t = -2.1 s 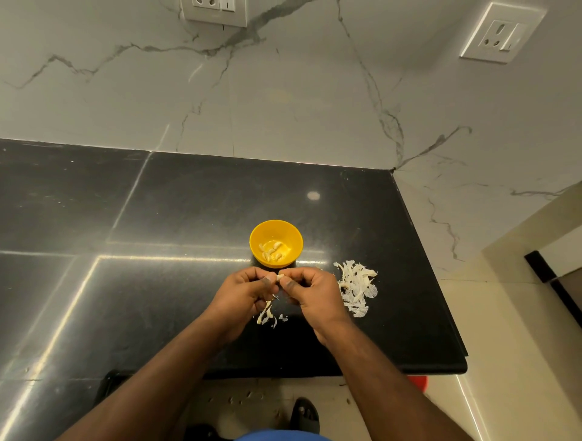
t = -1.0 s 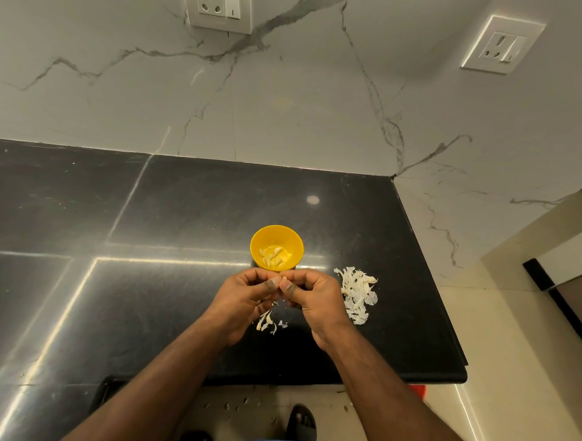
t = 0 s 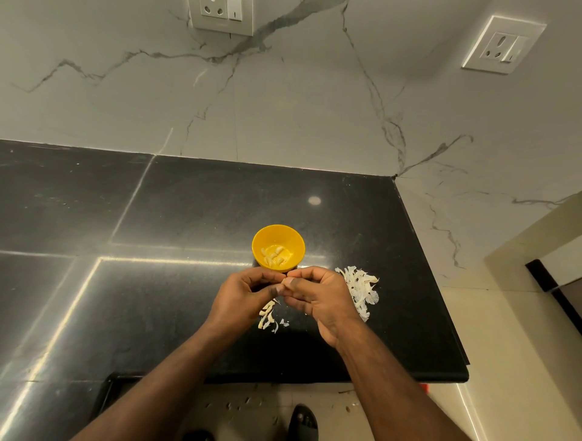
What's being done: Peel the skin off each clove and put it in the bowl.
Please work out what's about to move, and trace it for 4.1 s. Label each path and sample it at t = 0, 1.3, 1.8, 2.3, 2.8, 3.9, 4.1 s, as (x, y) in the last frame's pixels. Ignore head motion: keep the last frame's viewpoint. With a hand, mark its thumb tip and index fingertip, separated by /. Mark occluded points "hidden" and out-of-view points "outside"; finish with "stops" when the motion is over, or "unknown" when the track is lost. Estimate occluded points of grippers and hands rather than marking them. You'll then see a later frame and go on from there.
left hand: (282, 288)/(286, 278) (277, 290)/(286, 283) (274, 281)/(280, 268) (275, 285)/(279, 276) (275, 285)/(279, 281) (272, 288)/(281, 285) (269, 286)/(277, 284)
right hand: (286, 281)/(287, 277) (286, 287)/(290, 278) (315, 291)/(301, 288) (285, 283)/(282, 279) (281, 287)/(279, 294) (286, 288)/(279, 293) (287, 285)/(282, 286)

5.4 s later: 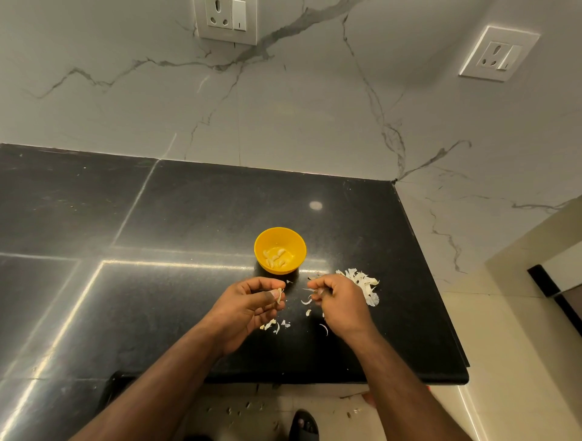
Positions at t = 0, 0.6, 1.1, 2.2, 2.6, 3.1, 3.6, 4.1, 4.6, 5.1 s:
right hand: (323, 291)/(306, 287) (281, 297)/(279, 285) (284, 291)/(280, 287) (286, 290)/(286, 284) (312, 292)/(302, 287) (287, 293)/(282, 282) (285, 291)/(283, 287) (288, 297)/(288, 282) (310, 296)/(303, 287) (282, 293)/(279, 295)

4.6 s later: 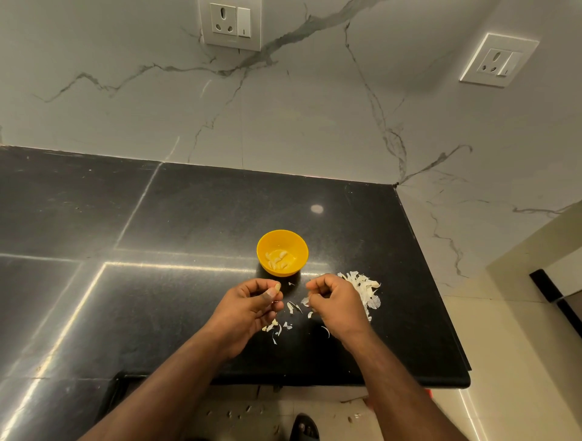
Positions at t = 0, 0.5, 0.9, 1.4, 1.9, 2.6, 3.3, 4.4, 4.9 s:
small garlic clove: (276, 288) (281, 294) (307, 290) (302, 285) hidden hidden hidden hidden hidden
left hand: (275, 292)/(280, 289) (283, 295)/(282, 297) (275, 292)/(279, 289) (247, 297)/(254, 287) (254, 303)/(259, 291) (247, 327)/(255, 308) (262, 301)/(266, 292) (274, 300)/(277, 295) (272, 298)/(276, 292)
right hand: (312, 298)/(305, 289) (284, 295)/(281, 296) (308, 285)/(302, 289) (305, 286)/(302, 279) (288, 272)/(286, 269) (278, 293)/(269, 288) (281, 297)/(276, 299) (281, 301)/(276, 305) (274, 292)/(277, 299)

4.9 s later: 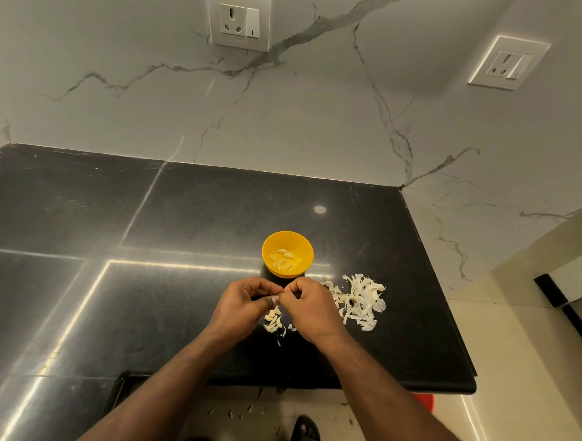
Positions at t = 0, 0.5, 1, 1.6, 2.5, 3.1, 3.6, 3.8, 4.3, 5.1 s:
right hand: (279, 294)/(283, 301) (283, 293)/(277, 296) (284, 295)/(280, 301) (331, 300)/(318, 300) (284, 296)/(283, 286) (284, 297)/(281, 286) (287, 293)/(284, 283) (284, 296)/(286, 283) (291, 292)/(289, 286) (282, 292)/(276, 281)

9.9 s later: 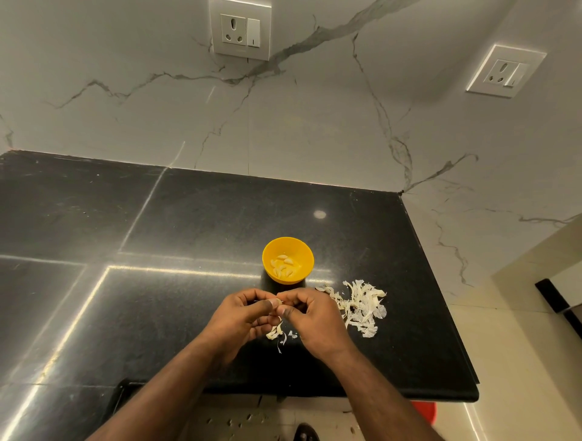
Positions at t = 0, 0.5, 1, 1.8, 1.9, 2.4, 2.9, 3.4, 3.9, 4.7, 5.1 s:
slender garlic clove: (279, 304) (279, 303) (281, 305) (280, 308) (281, 306) (282, 307) (303, 291) (303, 285) hidden hidden hidden
left hand: (277, 304)/(279, 304) (278, 304)/(281, 306) (277, 312)/(285, 305) (274, 310)/(280, 306) (274, 311)/(280, 306) (280, 309)/(280, 308) (278, 305)/(280, 304) (257, 304)/(262, 298) (251, 308)/(252, 298) (248, 311)/(252, 305) (247, 313)/(251, 305)
right hand: (279, 307)/(274, 298) (277, 307)/(276, 297) (287, 305)/(284, 300) (285, 306)/(284, 299) (286, 307)/(284, 299) (286, 307)/(284, 298) (305, 291)/(300, 289) (300, 289)/(301, 284) (304, 270)/(301, 268) (280, 325)/(275, 317) (277, 311)/(273, 312)

